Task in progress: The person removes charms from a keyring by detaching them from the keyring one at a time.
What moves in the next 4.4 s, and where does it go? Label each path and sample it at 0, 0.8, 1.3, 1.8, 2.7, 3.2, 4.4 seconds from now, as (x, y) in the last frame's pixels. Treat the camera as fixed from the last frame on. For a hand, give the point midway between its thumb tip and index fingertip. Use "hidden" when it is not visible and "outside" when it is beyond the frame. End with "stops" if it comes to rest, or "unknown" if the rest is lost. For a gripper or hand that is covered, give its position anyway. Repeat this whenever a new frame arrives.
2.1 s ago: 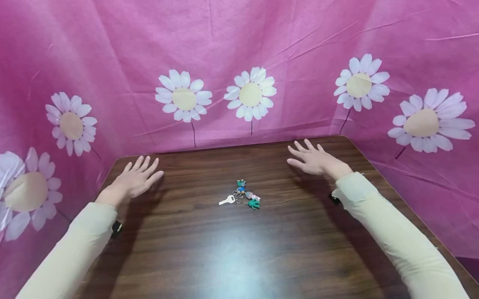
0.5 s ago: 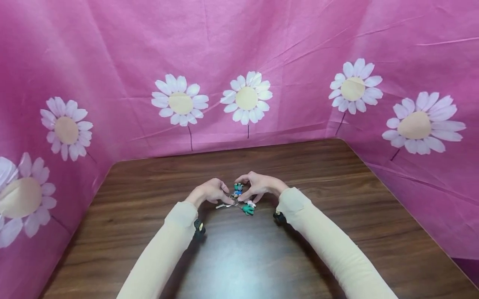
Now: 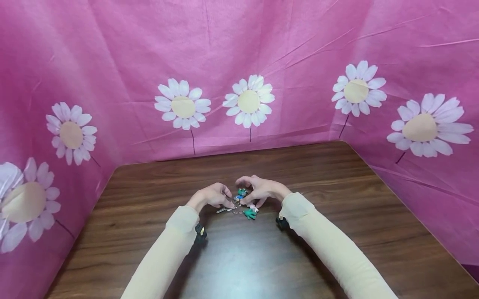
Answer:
keyring with silver key and green and pink charms: (239, 208) (239, 207) (238, 207) (240, 209) (238, 202) (239, 214) (244, 220)
blue figure charm: (241, 195) (242, 197) (241, 196) (243, 199) (253, 200) (259, 207) (263, 214)
left hand: (236, 205) (234, 204) (233, 206) (234, 200) (241, 189) (241, 198) (245, 208)
right hand: (243, 197) (245, 201) (245, 200) (242, 199) (250, 200) (255, 207) (253, 213)

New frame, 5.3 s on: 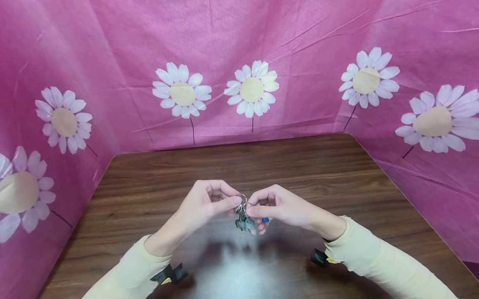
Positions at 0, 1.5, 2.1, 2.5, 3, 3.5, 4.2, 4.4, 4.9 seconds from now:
keyring with silver key and green and pink charms: (243, 213) (245, 216) (249, 229) (246, 215) (246, 207) (243, 214) (236, 216) (236, 216) (233, 210)
blue figure charm: (265, 219) (268, 211) (270, 220) (267, 212) (266, 206) stops
left hand: (245, 202) (248, 209) (253, 217) (249, 215) (256, 213) (253, 208) (248, 216) (252, 218) (250, 207)
right hand: (252, 217) (255, 210) (256, 222) (252, 210) (253, 201) stops

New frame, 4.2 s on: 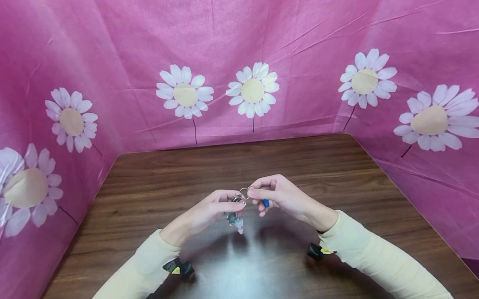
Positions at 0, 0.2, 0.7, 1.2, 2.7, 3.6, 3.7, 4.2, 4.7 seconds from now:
blue figure charm: (266, 203) (265, 202) (266, 202) (266, 207) (267, 203) (269, 210) (269, 213) (268, 205) (266, 203)
left hand: (249, 211) (253, 213) (251, 203) (248, 210) (255, 204) (249, 219) (248, 221) (255, 204) (255, 202)
right hand: (253, 197) (252, 197) (253, 196) (253, 202) (253, 195) (252, 209) (253, 212) (254, 199) (253, 197)

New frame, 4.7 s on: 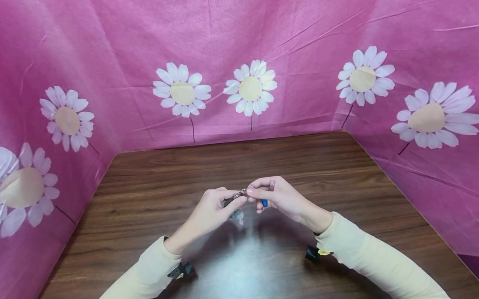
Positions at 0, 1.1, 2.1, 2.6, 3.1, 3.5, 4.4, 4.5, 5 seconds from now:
keyring with silver key and green and pink charms: (237, 207) (239, 205) (240, 207) (241, 216) (245, 226) (240, 224) (221, 199) stops
blue figure charm: (264, 202) (264, 201) (264, 203) (268, 205) (264, 207) (267, 202) (279, 180) (283, 179) (290, 179)
left hand: (253, 201) (249, 198) (247, 197) (249, 210) (250, 224) (247, 218) (229, 195) stops
right hand: (251, 195) (251, 192) (252, 194) (252, 201) (249, 203) (253, 197) (280, 168) (283, 167) (291, 167)

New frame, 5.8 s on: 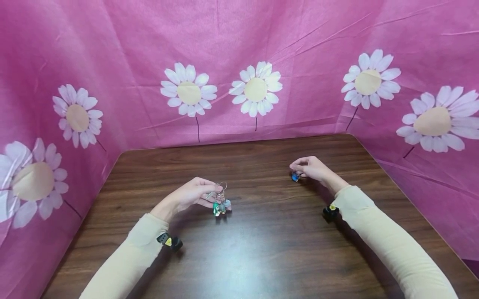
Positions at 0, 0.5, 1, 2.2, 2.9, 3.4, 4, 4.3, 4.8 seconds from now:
keyring with silver key and green and pink charms: (221, 201) (220, 202) (220, 203) (222, 202) (240, 199) (241, 205) (241, 204) (243, 205) (245, 201)
left hand: (226, 194) (226, 195) (226, 195) (228, 194) (248, 194) (249, 203) (248, 202) (247, 200) (242, 187)
right hand: (296, 168) (299, 169) (299, 170) (299, 167) (253, 189) stops

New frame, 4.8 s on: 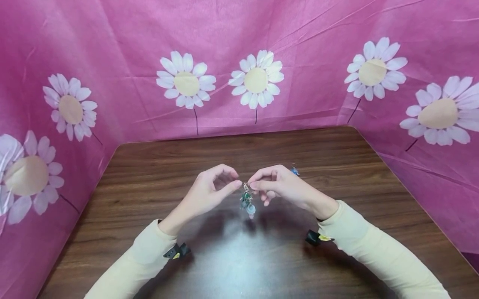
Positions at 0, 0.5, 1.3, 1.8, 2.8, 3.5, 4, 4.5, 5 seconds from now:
keyring with silver key and green and pink charms: (247, 198) (247, 197) (248, 194) (248, 192) (244, 190) (243, 188) (245, 190) stops
left hand: (244, 184) (250, 200) (250, 199) (250, 197) (246, 187) (246, 186) (249, 188) stops

